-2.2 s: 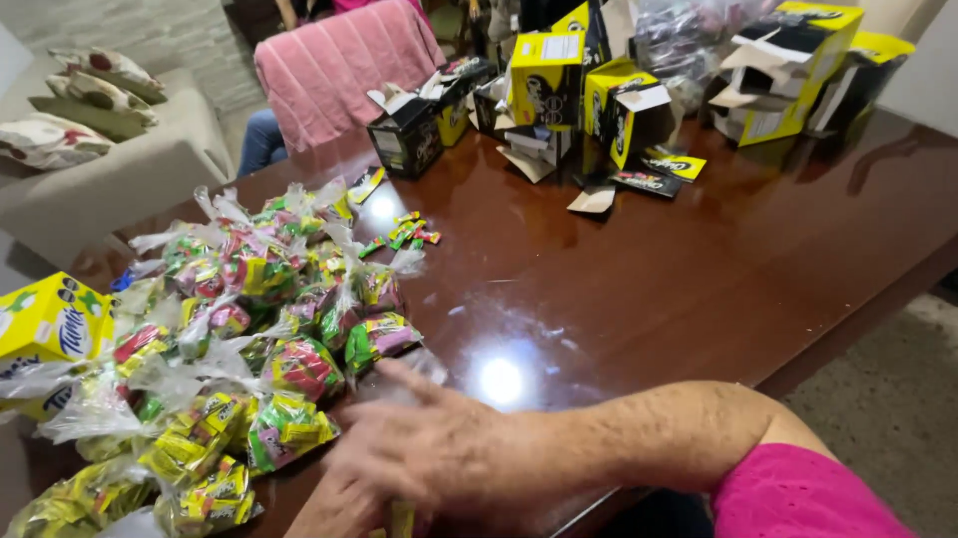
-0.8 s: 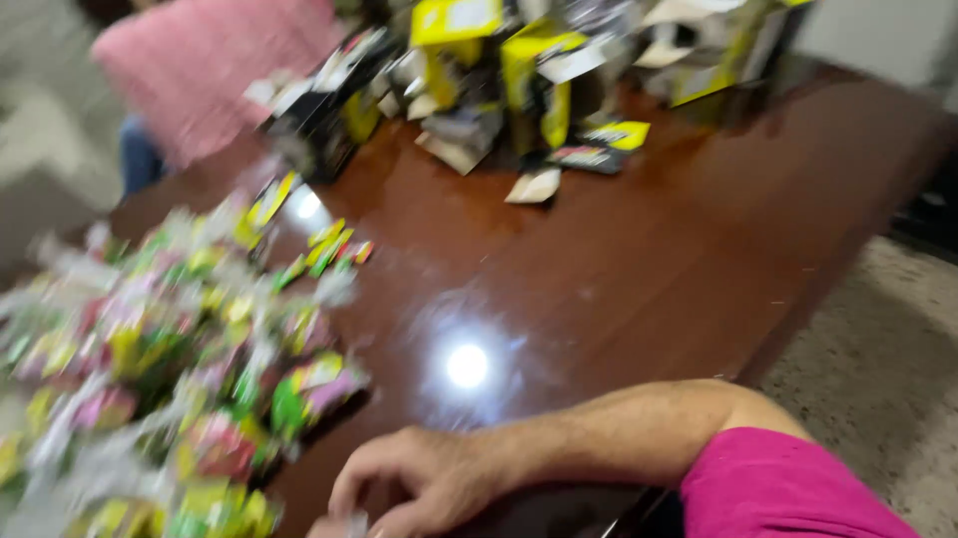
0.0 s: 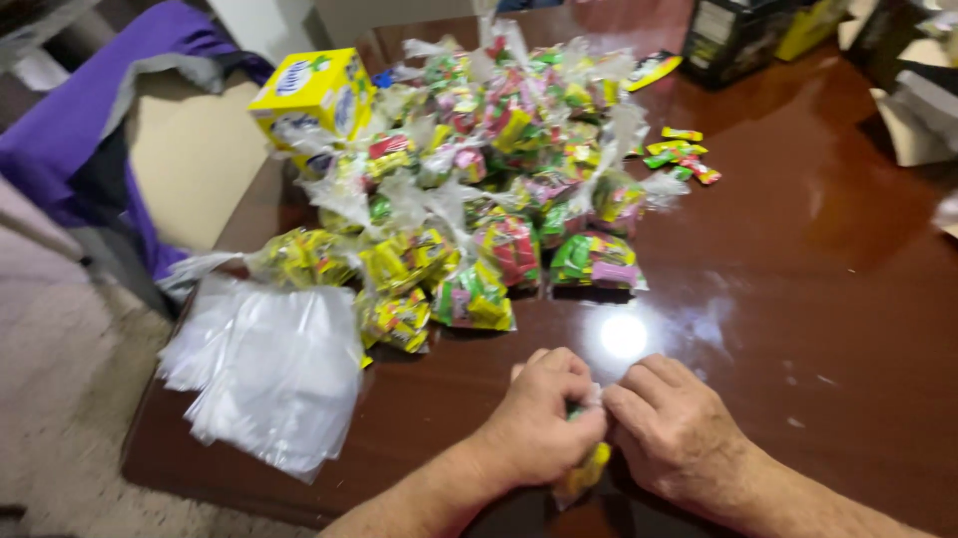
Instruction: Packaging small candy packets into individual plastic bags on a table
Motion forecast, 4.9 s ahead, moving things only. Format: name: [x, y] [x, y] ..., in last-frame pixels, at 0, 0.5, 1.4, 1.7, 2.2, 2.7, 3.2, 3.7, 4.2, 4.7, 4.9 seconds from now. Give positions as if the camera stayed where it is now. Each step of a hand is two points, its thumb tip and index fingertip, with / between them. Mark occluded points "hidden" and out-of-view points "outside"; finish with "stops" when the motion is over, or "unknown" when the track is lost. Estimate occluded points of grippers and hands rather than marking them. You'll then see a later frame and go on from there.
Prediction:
small clear bag of mixed candy: [581, 460] [598, 437] [596, 471] [548, 404] [475, 219] [442, 151] hidden hidden hidden hidden hidden
stack of empty clear plastic bags: [269, 371] [269, 371] [269, 371] [269, 371] [269, 371] [269, 371] [269, 371] [269, 371] [307, 376] [346, 417] [353, 419]
tied bag of yellow candy: [304, 259] [304, 259] [304, 259] [304, 259] [304, 259] [304, 259] [304, 259] [329, 236] [304, 250] stops
left hand: [596, 412]/[583, 419] [609, 401]/[614, 404] [601, 420]/[591, 371] [502, 365]/[481, 354] [353, 414]/[321, 366] [463, 259]/[440, 185] [378, 225]/[342, 185] [329, 240]/[308, 211] [298, 350]/[284, 318] [308, 357]/[288, 300] [325, 336]/[312, 317]
right hand: [614, 410]/[607, 407] [617, 386]/[631, 389] [617, 420]/[608, 401] [560, 371]/[560, 356] [455, 239]/[443, 179] [514, 233]/[512, 200] [478, 198]/[452, 155] [422, 346]/[392, 295] [401, 255]/[368, 212] [356, 403]/[386, 369] [377, 396]/[373, 379]

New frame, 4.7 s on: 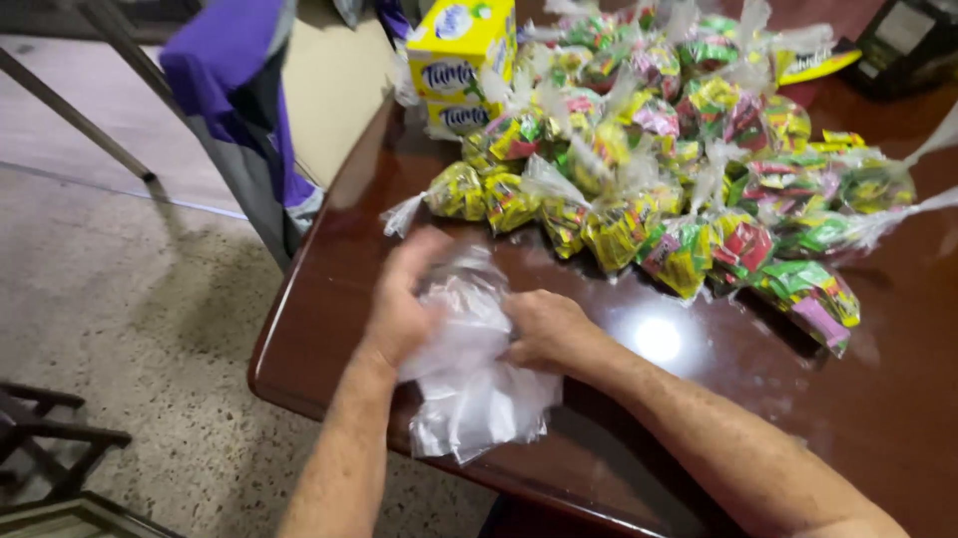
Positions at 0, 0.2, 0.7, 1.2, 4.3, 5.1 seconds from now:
stack of empty clear plastic bags: [476, 366] [476, 369] [537, 294] outside stops
left hand: [454, 302]/[445, 243] [462, 284]/[448, 264] [417, 308]/[425, 275] [429, 292]/[415, 272] unknown
right hand: [487, 354]/[513, 326] [512, 350]/[509, 334] [683, 318]/[648, 283] outside [796, 159]/[817, 130] [816, 206]/[809, 188]

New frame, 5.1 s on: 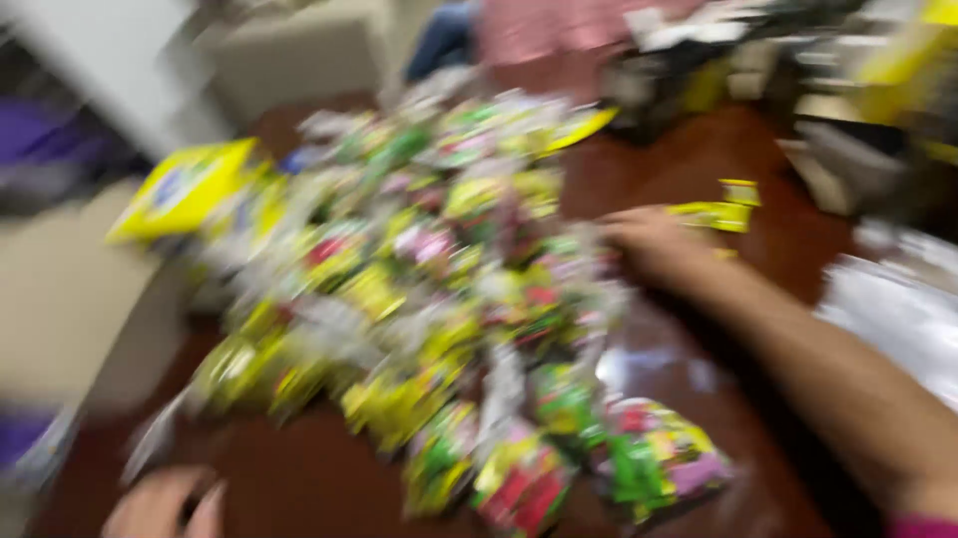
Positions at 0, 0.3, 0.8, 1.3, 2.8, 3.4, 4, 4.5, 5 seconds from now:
yellow Tumix gum box: [183, 194] [183, 194] [168, 205] [201, 198] outside outside outside outside outside
yellow Tumix gum box: [232, 232] [232, 232] [232, 232] [232, 232] [216, 240] [161, 275] outside [370, 20] [905, 195]
left hand: [216, 484]/[216, 478] [225, 506]/[209, 511] [239, 525]/[217, 518] outside outside outside outside outside outside
right hand: [603, 259]/[591, 243] [575, 169]/[602, 164] [50, 266]/[92, 182] [81, 241]/[131, 191] [225, 234]/[221, 231] [116, 284]/[167, 219] outside unknown

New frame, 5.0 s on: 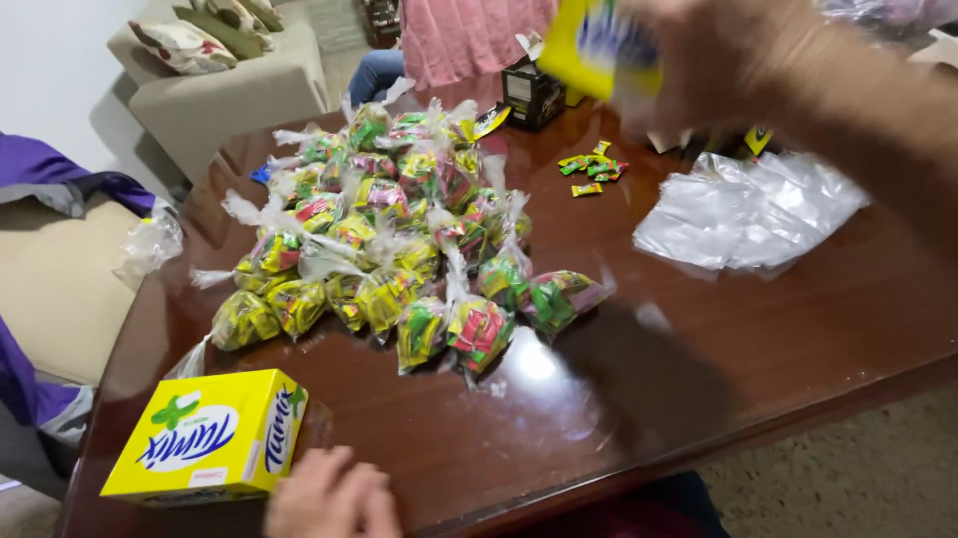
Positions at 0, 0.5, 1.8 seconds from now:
yellow Tumix gum box: [602, 45] [596, 212] [578, 218]
tied bag of red and green candy: [479, 332] [479, 332] [486, 355]
left hand: [374, 486]/[376, 480] [451, 489]/[438, 457] [466, 488]/[436, 462]
right hand: [619, 136]/[642, 46] [595, 242]/[594, 193] [489, 375]/[485, 349]

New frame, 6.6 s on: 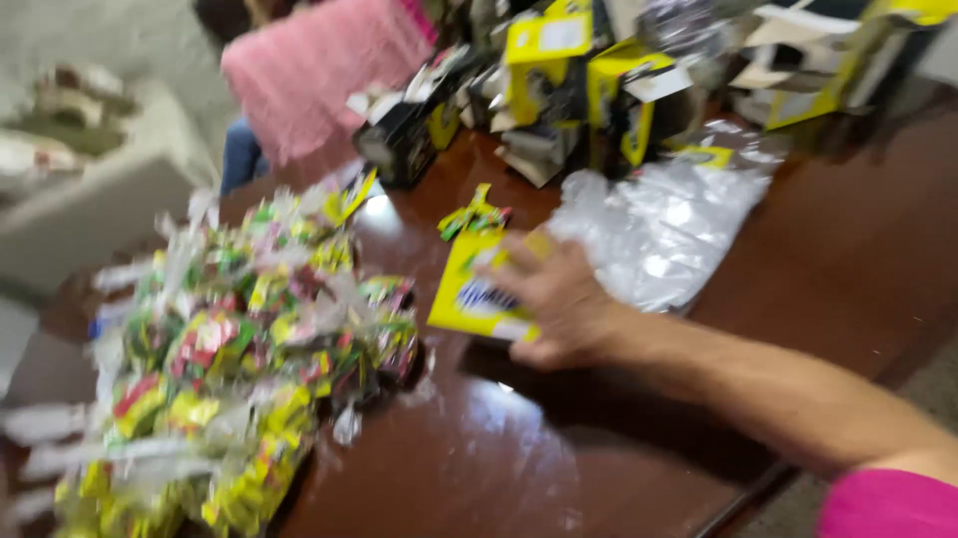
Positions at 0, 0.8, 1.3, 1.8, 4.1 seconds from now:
yellow Tumix gum box: [486, 287] [626, 210] [626, 210] hidden hidden
right hand: [515, 348]/[469, 268] [363, 401]/[338, 382] [433, 268]/[438, 237] [445, 267]/[442, 264] [447, 231]/[435, 217]

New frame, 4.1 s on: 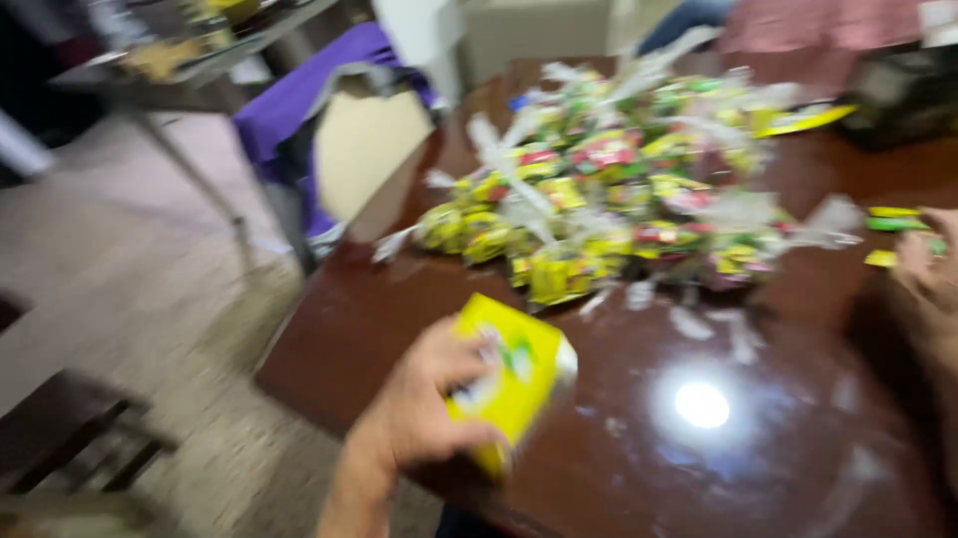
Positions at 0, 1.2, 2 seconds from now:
yellow Tumix gum box: [506, 374] [701, 463] hidden
tied bag of yellow candy: [440, 229] [421, 135] [457, 157]
left hand: [495, 441]/[493, 373] [440, 170]/[441, 178] [573, 302]/[581, 272]
right hand: [918, 239]/[920, 215] [743, 303]/[744, 246] [715, 310]/[715, 267]

